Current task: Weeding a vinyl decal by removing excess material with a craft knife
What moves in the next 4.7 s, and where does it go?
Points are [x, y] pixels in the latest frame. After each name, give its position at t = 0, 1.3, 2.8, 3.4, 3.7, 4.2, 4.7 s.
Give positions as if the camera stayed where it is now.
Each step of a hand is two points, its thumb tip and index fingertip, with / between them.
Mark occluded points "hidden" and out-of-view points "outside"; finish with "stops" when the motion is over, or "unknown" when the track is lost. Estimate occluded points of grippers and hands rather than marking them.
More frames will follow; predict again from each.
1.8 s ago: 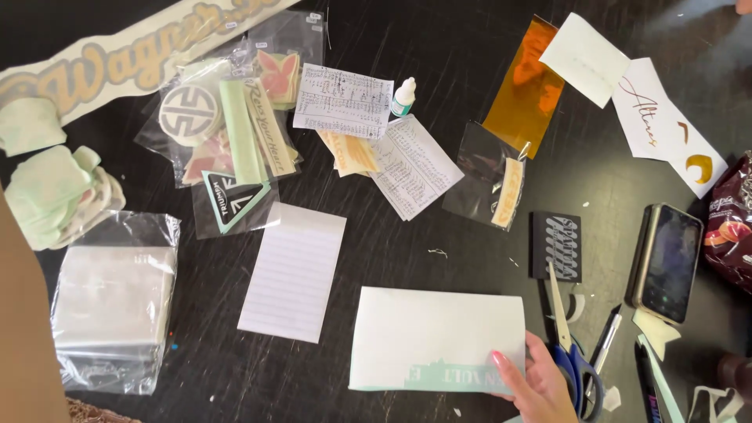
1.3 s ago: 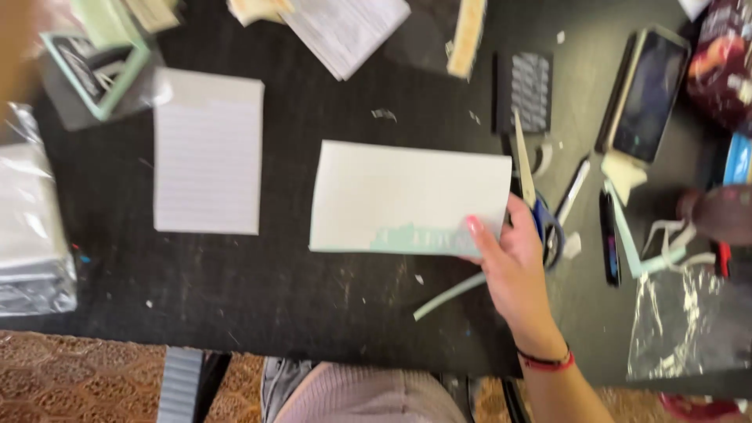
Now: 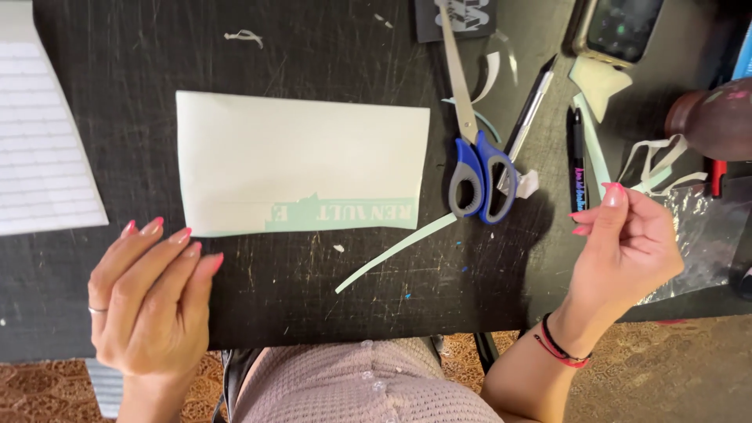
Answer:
white and mint Renault vinyl decal sheet: [303, 165] [303, 165] [301, 145] [259, 126] [272, 134] [277, 141] [526, 20]
silver craft knife: [528, 120] [611, 208] [478, 131] [486, 173] [424, 138] [391, 167] [493, 312]
blue-handled scissors: [472, 135] [472, 135] [470, 116] [486, 198] stops
left hand: [213, 257]/[200, 246] [410, 301]/[405, 251] [395, 248]/[368, 190] [333, 257]/[320, 203] [336, 262]/[326, 211] [321, 266]/[322, 226] [348, 166]/[363, 125]
right hand: [620, 187]/[610, 192] [619, 189]/[642, 147] [448, 136]/[467, 118] [470, 183]/[464, 168] [378, 173]/[402, 141] [349, 175]/[390, 145] [479, 176]/[529, 196]

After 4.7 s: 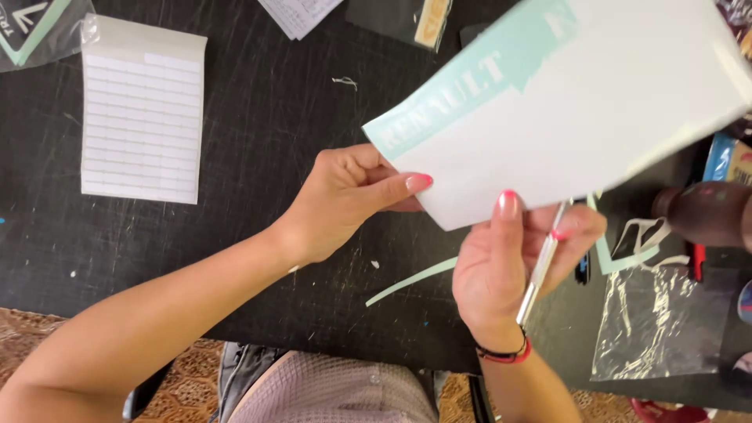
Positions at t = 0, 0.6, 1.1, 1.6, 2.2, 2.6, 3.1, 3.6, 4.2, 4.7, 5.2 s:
white and mint Renault vinyl decal sheet: [558, 106] [529, 142] [524, 152] [518, 154] [520, 148] [541, 154] [528, 158] [523, 140] [493, 129] [492, 129] [473, 131]
silver craft knife: [543, 261] [636, 250] [639, 273] [621, 261] [620, 261] [650, 250] [657, 256] [651, 246] [628, 241] [626, 243] [611, 227]
left hand: [416, 186]/[427, 162] [386, 155]/[402, 106] [383, 155]/[392, 95] [383, 159]/[393, 97] [385, 159]/[397, 98] [381, 154]/[388, 94] [377, 154]/[384, 93] [373, 138]/[374, 85] [353, 114]/[353, 69] [350, 116]/[350, 75] [338, 134]/[338, 89]
right hand: [517, 204]/[554, 220] [620, 192]/[669, 208] [629, 211]/[644, 207] [608, 203]/[605, 201] [627, 201]/[666, 156] [620, 210]/[659, 212] [617, 213]/[670, 249] [610, 202]/[660, 238] [594, 196]/[637, 232] [592, 199]/[633, 232] [570, 188]/[613, 211]

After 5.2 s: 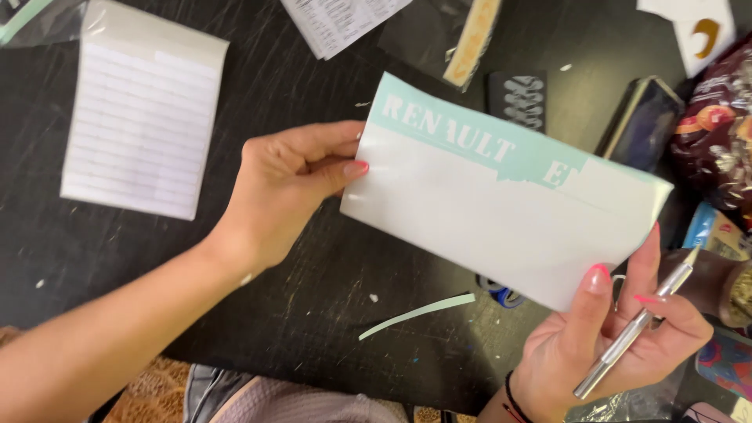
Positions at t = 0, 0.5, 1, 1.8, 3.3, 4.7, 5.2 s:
white and mint Renault vinyl decal sheet: [503, 194] [422, 257] [377, 236] [369, 225] [375, 232] [377, 238] [379, 240]
silver craft knife: [637, 324] [513, 374] [532, 297] [363, 278] [374, 277] [422, 289] [437, 295]
left hand: [361, 173]/[368, 127] [345, 324]/[315, 270] [326, 306]/[312, 267] [316, 302]/[311, 267] stops
right hand: [598, 274]/[641, 307] [483, 319]/[501, 345] [526, 336]/[516, 302] [334, 270]/[342, 261] [347, 268]/[353, 266] [391, 281]/[401, 280] [405, 285]/[415, 284]

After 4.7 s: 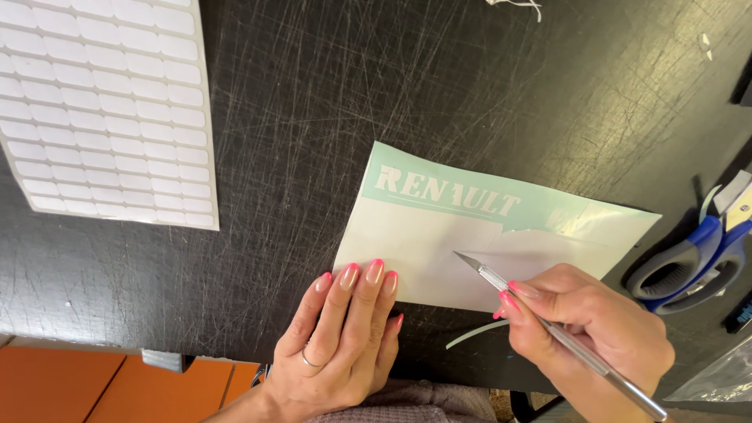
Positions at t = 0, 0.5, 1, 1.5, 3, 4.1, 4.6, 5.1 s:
white and mint Renault vinyl decal sheet: [488, 235] [489, 236] [490, 241] [512, 253] [500, 255] [471, 239] [466, 210] [452, 201]
silver craft knife: [559, 335] [579, 339] [599, 344] [568, 354] [575, 396] [645, 335] [631, 358] [597, 351]
left hand: [399, 326]/[390, 278] [399, 326]/[391, 278] [405, 328]/[396, 277] [462, 326]/[458, 283] [477, 308]/[475, 251] [574, 286]/[580, 258] [553, 288]/[580, 249] [537, 277]/[577, 248]
right hand: [506, 307]/[522, 308] [525, 309]/[542, 310] [549, 311]/[561, 315] [529, 301]/[549, 286] [545, 329]/[561, 306] [619, 293]/[622, 277] [600, 303]/[606, 311] [573, 295]/[587, 303]

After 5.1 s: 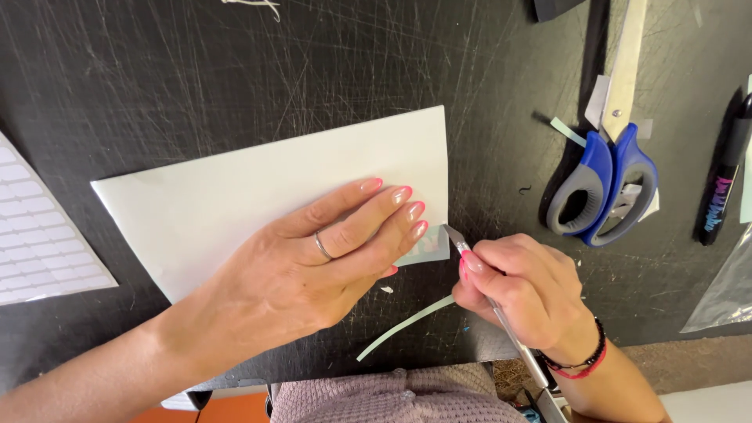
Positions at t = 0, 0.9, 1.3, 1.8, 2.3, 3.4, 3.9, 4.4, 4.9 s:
white and mint Renault vinyl decal sheet: [282, 209] [281, 210] [282, 210] [279, 212] [280, 222] [279, 219] [268, 221] [268, 220] [267, 227]
silver craft knife: [498, 308] [498, 304] [503, 305] [509, 314] [507, 310] [508, 328] [522, 308] [515, 306] [534, 311]
left hand: [400, 254]/[421, 217] [401, 262]/[421, 223] [401, 263]/[421, 222] [400, 261]/[419, 223] [408, 265]/[421, 235] [439, 236]/[396, 249] [433, 238]/[382, 252] [431, 237]/[376, 250] [429, 246]/[381, 254]
right hand: [470, 258]/[478, 263] [470, 255]/[480, 261] [473, 250]/[483, 261] [475, 260]/[487, 266] [474, 250]/[480, 262] [464, 242]/[479, 257] [457, 255]/[476, 258] [458, 248]/[476, 260] [493, 210]/[496, 220]

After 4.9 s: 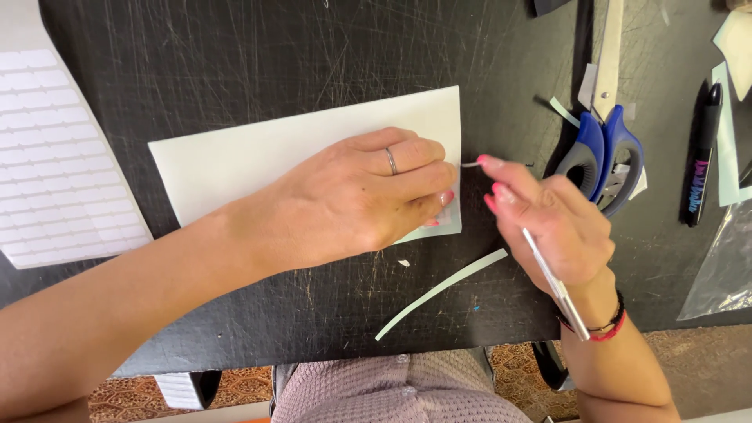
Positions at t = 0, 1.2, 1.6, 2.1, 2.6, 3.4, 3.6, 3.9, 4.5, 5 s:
white and mint Renault vinyl decal sheet: [313, 176] [315, 178] [314, 176] [313, 179] [308, 174] [312, 176] [311, 174] [313, 173] [328, 172] [337, 173]
silver craft knife: [544, 266] outside outside [615, 286] [701, 363] [486, 283] [488, 285] [486, 283] [505, 283] [507, 279]
thin white vinyl strip: [470, 165] [751, 108] outside outside outside outside outside outside hidden hidden
left hand: [454, 192]/[411, 204] [454, 210]/[453, 153] [457, 211]/[452, 157] [455, 217]/[454, 154] [451, 185]/[425, 167] [434, 217]/[434, 181] [434, 209]/[439, 178] [443, 195]/[454, 187] [445, 194]/[441, 185] [448, 189]/[473, 181]
right hand: [504, 179]/[507, 184] outside/[712, 198] outside/[736, 207] [629, 245]/[620, 216] [730, 318]/[706, 281] [467, 237]/[477, 241] [468, 237]/[476, 239] [466, 237]/[474, 239] [475, 233]/[486, 243] [475, 237]/[484, 236]

